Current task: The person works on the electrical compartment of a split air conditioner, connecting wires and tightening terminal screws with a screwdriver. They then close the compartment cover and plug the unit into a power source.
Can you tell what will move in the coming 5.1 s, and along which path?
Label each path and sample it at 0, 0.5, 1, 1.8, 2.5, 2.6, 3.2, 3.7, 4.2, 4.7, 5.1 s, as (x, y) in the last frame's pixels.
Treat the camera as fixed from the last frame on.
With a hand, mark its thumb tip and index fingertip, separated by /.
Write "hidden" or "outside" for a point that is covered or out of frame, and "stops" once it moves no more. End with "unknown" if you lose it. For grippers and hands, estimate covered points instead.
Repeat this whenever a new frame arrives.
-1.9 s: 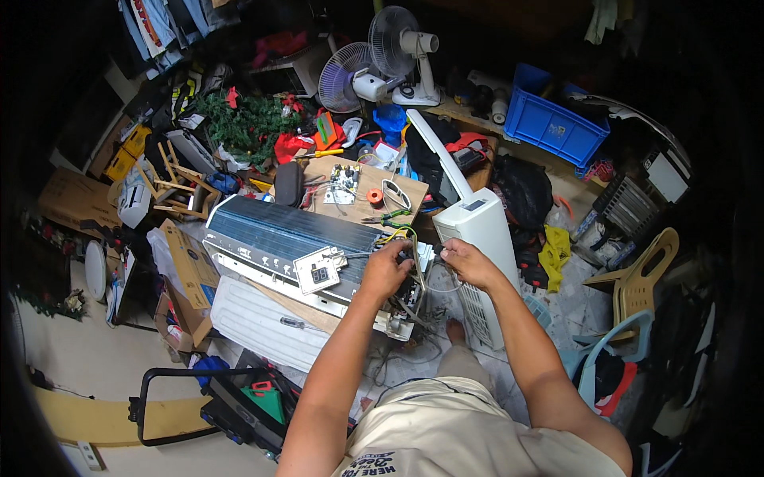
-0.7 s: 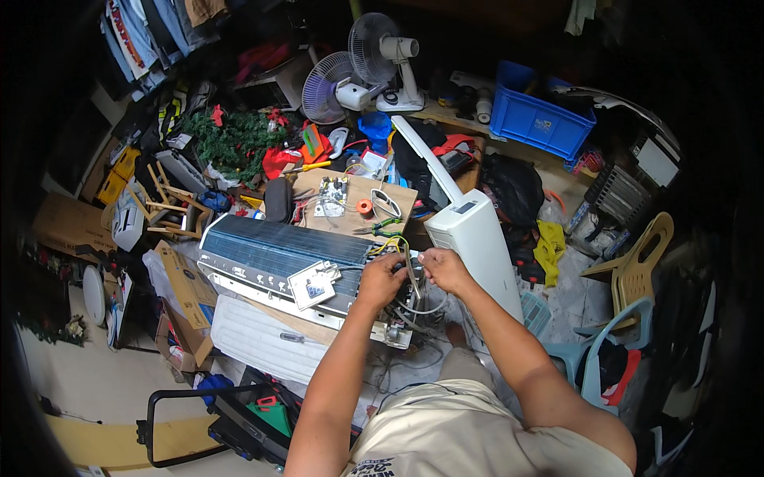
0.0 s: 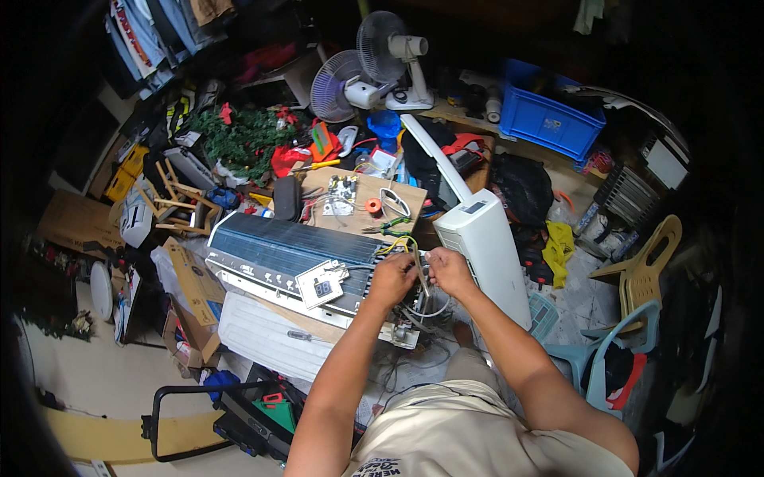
white digital display module: (321, 284) (321, 284) (332, 279) (354, 298) stops
grey cable with connector: (429, 312) (430, 312) (378, 293) (320, 262) stops
left hand: (418, 269)/(416, 260) (421, 272)/(421, 262) (342, 300)/(342, 259) (331, 304)/(330, 303) (333, 298)/(330, 298) (331, 297)/(330, 297) (326, 302)/(322, 299) (326, 301)/(322, 298) (324, 301)/(322, 298) (324, 301)/(322, 299) (324, 314)/(323, 311)
right hand: (425, 254)/(425, 265) (428, 256)/(428, 267) (381, 271)/(377, 254) (379, 293)/(371, 279) (400, 353)/(393, 336) (418, 348)/(411, 332) (427, 320)/(419, 294) (421, 296)/(411, 264) (438, 307)/(423, 287) (435, 313)/(423, 299) (446, 307)/(437, 292)

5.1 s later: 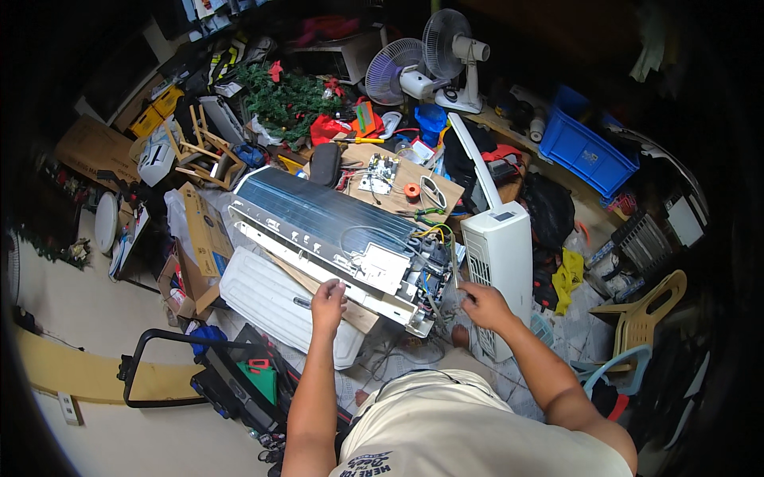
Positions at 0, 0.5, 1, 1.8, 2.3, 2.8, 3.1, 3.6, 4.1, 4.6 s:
left hand: (342, 285)/(340, 283) (341, 300)/(346, 311) (344, 307)/(347, 314) (350, 308)/(353, 316) (332, 262)/(329, 256) (329, 253)/(328, 245) (329, 252)/(328, 242) (403, 299)/(403, 295) (405, 300)/(407, 300) (404, 298)/(406, 301)
right hand: (465, 302)/(460, 287) (455, 308)/(455, 304) (455, 303)/(447, 291) (445, 337)/(448, 336) (397, 334)/(395, 329) (395, 323)/(395, 322) (414, 313)/(410, 311) (432, 352)/(430, 353) (416, 363)/(414, 364) (413, 367)/(411, 368)

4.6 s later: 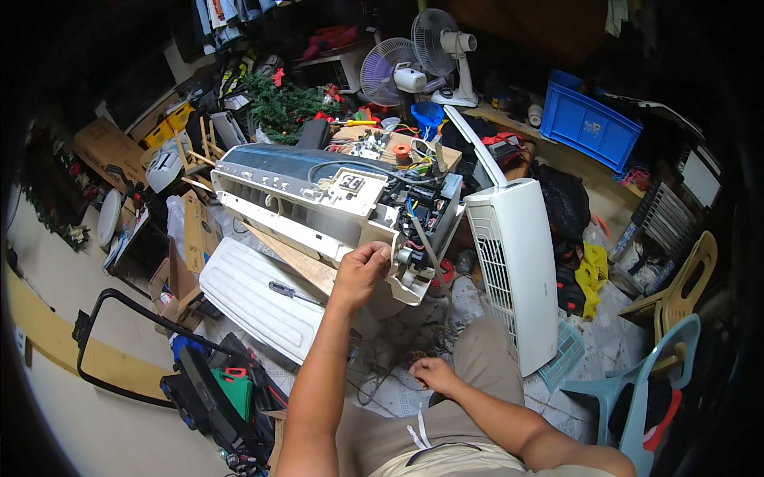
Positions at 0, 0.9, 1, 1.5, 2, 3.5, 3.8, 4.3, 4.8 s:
left hand: (387, 247)/(392, 254) (393, 248)/(401, 252) (395, 248)/(403, 251) (395, 249)/(402, 253) (380, 255)/(385, 256) (257, 334)/(266, 329) stops
right hand: (412, 373)/(409, 375) (389, 266)/(385, 237) (390, 264)/(385, 235) (388, 262)/(388, 237) (392, 257)/(393, 232) (412, 250)/(422, 231) stops

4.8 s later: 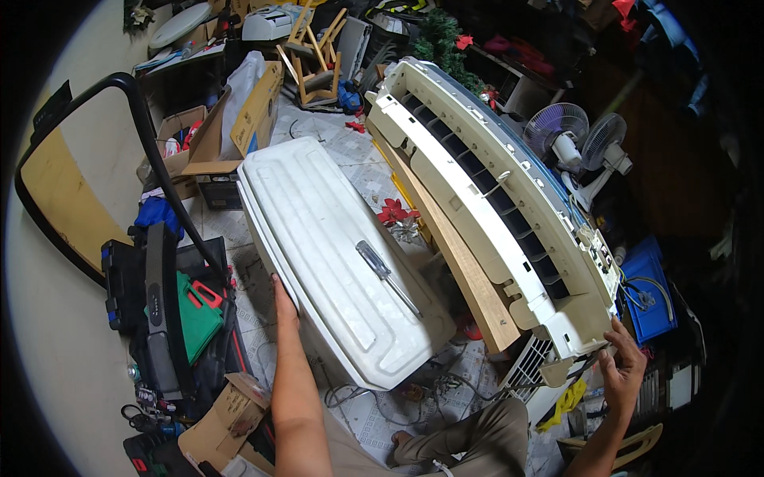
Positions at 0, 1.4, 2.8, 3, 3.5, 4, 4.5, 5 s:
left hand: (273, 274)/(284, 269) (290, 287)/(288, 289) (271, 239)/(266, 239) (271, 239)/(265, 239) (271, 242)/(267, 244) (274, 257)/(274, 259) (298, 272)/(280, 273) (308, 282)/(278, 284)
right hand: (602, 352)/(607, 337) (619, 339)/(624, 321) (358, 323)/(362, 293) (359, 324)/(361, 293) (358, 323)/(358, 294) (347, 323)/(348, 294) (347, 398)/(338, 375) (450, 442)/(448, 428)

